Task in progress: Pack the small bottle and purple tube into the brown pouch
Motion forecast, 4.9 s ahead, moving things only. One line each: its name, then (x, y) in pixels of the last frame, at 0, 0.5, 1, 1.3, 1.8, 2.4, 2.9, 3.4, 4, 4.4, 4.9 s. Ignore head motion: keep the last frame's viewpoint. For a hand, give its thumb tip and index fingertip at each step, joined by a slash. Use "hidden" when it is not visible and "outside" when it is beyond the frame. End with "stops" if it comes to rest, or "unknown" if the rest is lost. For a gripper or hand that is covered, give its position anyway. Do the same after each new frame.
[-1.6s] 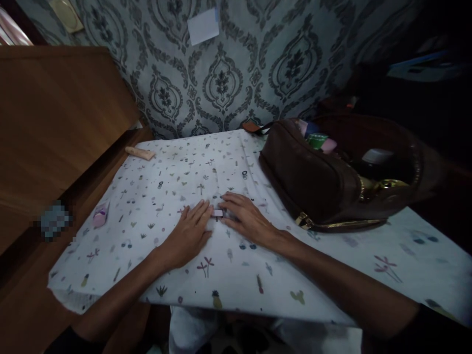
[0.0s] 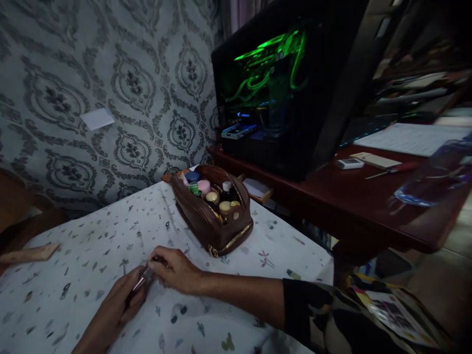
small clear bottle with white cap: (142, 278) (149, 270) (148, 274) (149, 274) (153, 253) (167, 239) (203, 220) (236, 194) (221, 192) (213, 188) (211, 184)
left hand: (142, 267)/(136, 297) (146, 273)/(147, 272) unknown
right hand: (148, 265)/(149, 269) (143, 272)/(153, 269) (140, 273)/(151, 272) (143, 272)/(151, 272) (153, 244)/(149, 244) (171, 232)/(167, 228) (217, 210)/(208, 202) (245, 198)/(246, 195) (223, 194)/(226, 196) (218, 192)/(216, 191) (214, 184)/(214, 185)

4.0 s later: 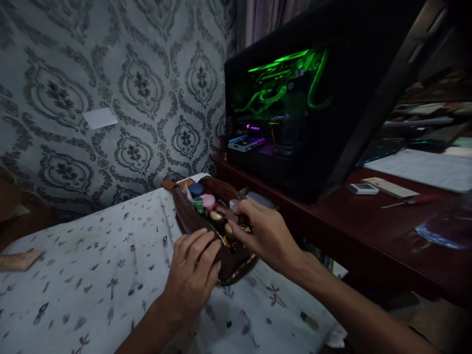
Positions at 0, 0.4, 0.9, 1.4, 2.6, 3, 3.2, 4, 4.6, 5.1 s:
small clear bottle with white cap: (230, 215) (219, 208) (218, 202) (212, 203) hidden hidden hidden hidden hidden hidden
left hand: (213, 257)/(220, 242) (213, 260)/(220, 244) (215, 257)/(221, 235) (215, 257)/(220, 235) (214, 259)/(220, 236) (214, 258)/(218, 235) (196, 201)/(202, 198) (199, 188)/(209, 188) stops
right hand: (232, 218)/(235, 221) (225, 212)/(223, 211) (220, 203)/(220, 204) (217, 208)/(213, 204) (211, 193)/(209, 191) (214, 196)/(212, 195) (215, 197)/(211, 195) (216, 196)/(210, 187) (216, 195)/(209, 193) (215, 197)/(208, 191)

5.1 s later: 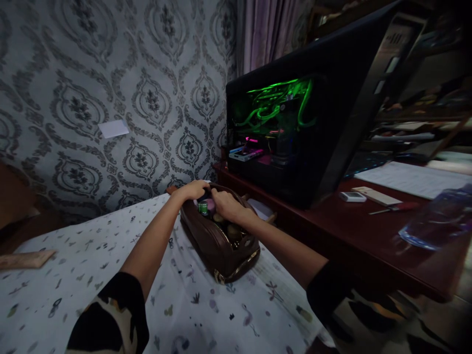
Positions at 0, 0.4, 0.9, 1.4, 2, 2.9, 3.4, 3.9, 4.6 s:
left hand: (202, 192)/(210, 193) (205, 193)/(213, 193) (206, 195)/(215, 197) (212, 190)/(210, 195) (180, 218)/(184, 210) (173, 301)/(180, 279) (178, 232)/(184, 211) (178, 215)/(187, 209) (179, 231)/(186, 207)
right hand: (218, 202)/(212, 196) (234, 191)/(223, 188) (242, 204)/(234, 200) (240, 206)/(233, 202) (241, 213)/(235, 208) (209, 231)/(211, 229) (200, 233)/(197, 225) (199, 234)/(195, 225) (198, 239)/(197, 221)

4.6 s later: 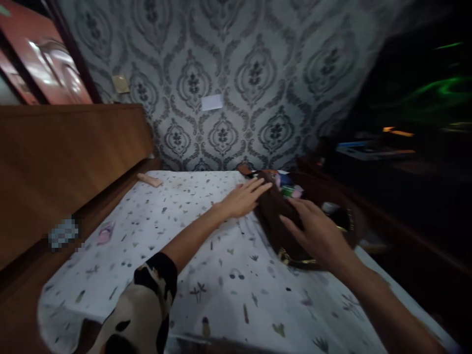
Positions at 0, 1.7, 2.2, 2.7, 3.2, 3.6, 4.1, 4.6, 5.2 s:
purple and white tube: (106, 233) hidden hidden hidden hidden (214, 229) (216, 230) (244, 229) (235, 227)
right hand: (280, 214)/(281, 199) (222, 244)/(219, 241) (222, 245)/(221, 244) (224, 246)/(222, 245) (224, 245)/(221, 243) (225, 242)/(231, 226) (229, 238)/(238, 222) (233, 239)/(230, 225) (232, 230)/(236, 234)

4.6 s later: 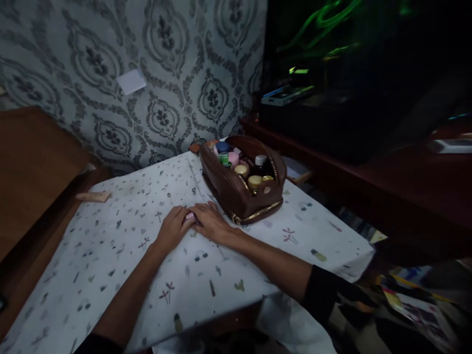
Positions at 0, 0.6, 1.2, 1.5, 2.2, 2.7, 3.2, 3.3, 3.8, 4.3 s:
purple and white tube: (190, 215) (182, 218) (184, 226) (188, 225) (257, 220) (265, 214) (299, 162) (285, 158) (256, 158) (240, 164)
left hand: (192, 217)/(191, 216) (180, 222)/(184, 219) (178, 212)/(173, 230) (183, 208)/(185, 229) (238, 193)/(251, 178) (230, 194)/(247, 182) stops
right hand: (192, 225)/(187, 213) (186, 218)/(192, 220) (179, 224)/(185, 223) (181, 232)/(177, 218) (258, 225)/(254, 215) (261, 222)/(260, 206) (289, 171)/(290, 151) (280, 165)/(279, 148) (252, 160)/(252, 162) (239, 166)/(237, 158)

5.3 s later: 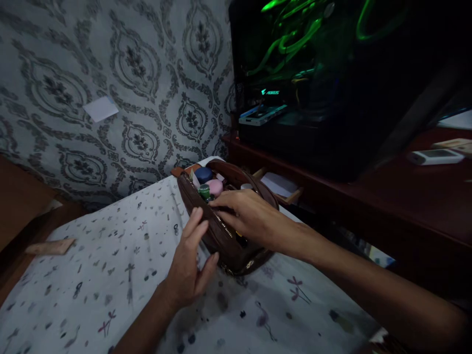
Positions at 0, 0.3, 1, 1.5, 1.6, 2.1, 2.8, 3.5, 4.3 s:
beige tube: (51, 247) (51, 247) (51, 247) (51, 247) (51, 247) (51, 247) (51, 247) (51, 247) (63, 238)
left hand: (213, 251)/(208, 221) (210, 240)/(187, 204) (203, 233)/(186, 202) (206, 230)/(192, 198) (206, 231)/(191, 199) (208, 244)/(187, 210) (175, 260)/(172, 235) (67, 256)/(56, 250) (53, 254)/(50, 250)
right hand: (215, 211)/(210, 216) (215, 205)/(210, 210) (199, 201)/(201, 201) (205, 200)/(207, 198) (205, 200)/(203, 195) (206, 191)/(199, 176) (186, 256)/(169, 255) (151, 289)/(142, 288) (150, 292)/(141, 289)

